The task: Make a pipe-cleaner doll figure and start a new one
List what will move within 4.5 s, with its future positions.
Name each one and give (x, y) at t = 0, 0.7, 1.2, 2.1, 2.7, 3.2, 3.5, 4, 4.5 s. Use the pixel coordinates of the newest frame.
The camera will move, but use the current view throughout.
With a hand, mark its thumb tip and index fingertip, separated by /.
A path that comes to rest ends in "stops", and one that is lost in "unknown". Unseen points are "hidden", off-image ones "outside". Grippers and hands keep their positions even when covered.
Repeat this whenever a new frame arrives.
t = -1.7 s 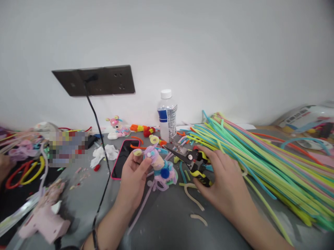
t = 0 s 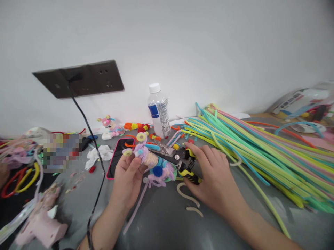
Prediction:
left hand: (141, 156)/(135, 158) (143, 157)/(138, 154) (144, 157)/(136, 154) (144, 157)/(136, 157) (144, 157)/(136, 156) (144, 157)/(136, 154) (144, 156)/(136, 159) (143, 156)/(136, 153) (143, 155)/(137, 151)

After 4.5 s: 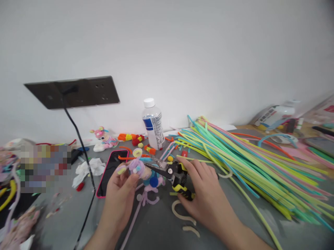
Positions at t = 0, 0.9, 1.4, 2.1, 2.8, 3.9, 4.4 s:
black and yellow pliers: (176, 177) (176, 176) (177, 177) (180, 180) (178, 179) (180, 178) (187, 170)
left hand: (137, 171)/(131, 166) (136, 172)/(133, 165) (137, 173)/(135, 167) (138, 176)/(131, 168) (139, 177)/(134, 169) (137, 175)/(132, 168) (131, 170)/(126, 169)
right hand: (185, 188)/(176, 161) (187, 188)/(176, 160) (188, 189)/(177, 160) (187, 190)/(178, 162) (187, 189)/(177, 162) (189, 187)/(182, 158) (192, 179)/(189, 152)

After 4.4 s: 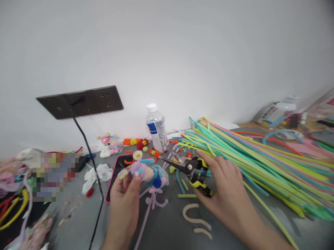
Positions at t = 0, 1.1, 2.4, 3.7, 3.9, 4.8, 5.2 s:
pastel pipe-cleaner doll: (150, 176) (148, 175) (164, 199) (151, 181) (149, 178) stops
black and yellow pliers: (194, 172) (192, 175) (199, 162) (185, 160) stops
pink hot glue gun: (40, 235) (40, 235) (40, 235) (40, 235) outside (178, 213) (207, 184)
left hand: (140, 174)/(134, 173) (137, 175)/(130, 176) (157, 180)/(144, 187) unknown
right hand: (199, 180)/(194, 153) (197, 184)/(191, 156) (202, 171)/(200, 152) outside outside/(25, 244) outside (209, 203)/(193, 209)

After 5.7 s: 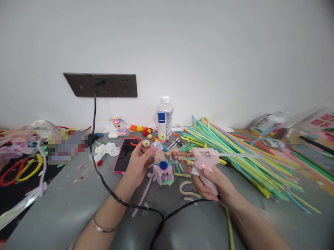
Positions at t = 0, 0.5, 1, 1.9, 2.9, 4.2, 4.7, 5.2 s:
pastel pipe-cleaner doll: (162, 165) (163, 167) (164, 167) (164, 175) (164, 176) hidden hidden (149, 155)
pink hot glue gun: (204, 162) (202, 165) (202, 165) (201, 160) (198, 162) (41, 192) (55, 200) (55, 200)
left hand: (157, 147)/(150, 146) (158, 149)/(152, 148) (158, 149)/(151, 148) (165, 155)/(154, 156) (164, 155)/(154, 154) unknown
right hand: (203, 169)/(192, 176) (200, 173)/(190, 180) (199, 172)/(191, 181) (205, 167)/(210, 185) (198, 171)/(213, 185) (38, 211)/(65, 174) outside (168, 160)/(163, 162)

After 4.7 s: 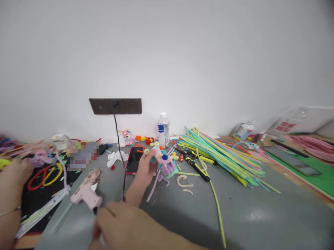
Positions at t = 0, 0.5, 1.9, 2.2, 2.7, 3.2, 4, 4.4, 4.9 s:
pastel pipe-cleaner doll: hidden (156, 155) (167, 165) (169, 166) (170, 166) (170, 166) (170, 165) (169, 164) (156, 152)
small black craft eye: hidden hidden (173, 151) (170, 158) (169, 159) (169, 158) (168, 158) (167, 156) (151, 146)
right hand: (95, 242)/(96, 228) (170, 160)/(166, 162) (173, 152)/(174, 154) (170, 157)/(171, 160) (169, 158)/(171, 161) (169, 157)/(172, 160) (168, 156)/(176, 155) (172, 149)/(177, 152) (166, 159)/(172, 165)

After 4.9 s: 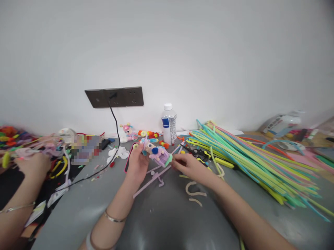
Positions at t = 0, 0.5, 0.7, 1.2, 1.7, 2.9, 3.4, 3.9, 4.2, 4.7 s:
pastel pipe-cleaner doll: (156, 152) (154, 150) (152, 149) (150, 148) (154, 150) (163, 159) (168, 164) (169, 167) stops
small black craft eye: (150, 145) (148, 145) (146, 144) (145, 143) (148, 144) (161, 152) hidden hidden hidden hidden
small black craft eye: hidden hidden hidden hidden hidden (174, 148) (171, 155) (166, 162) (166, 162) hidden
left hand: (145, 143)/(145, 146) (141, 142)/(143, 144) (140, 142)/(140, 144) (138, 142)/(138, 143) (142, 143)/(141, 147) (157, 147)/(150, 148) (163, 151)/(156, 149) (165, 153)/(158, 151) stops
right hand: (169, 161)/(175, 168) (159, 177)/(158, 177) (155, 178)/(151, 180) (154, 181)/(145, 182) (158, 179)/(153, 182) (176, 148)/(176, 147) (171, 154)/(173, 156) (167, 161)/(168, 164) (167, 160)/(172, 162) (168, 159)/(177, 160)

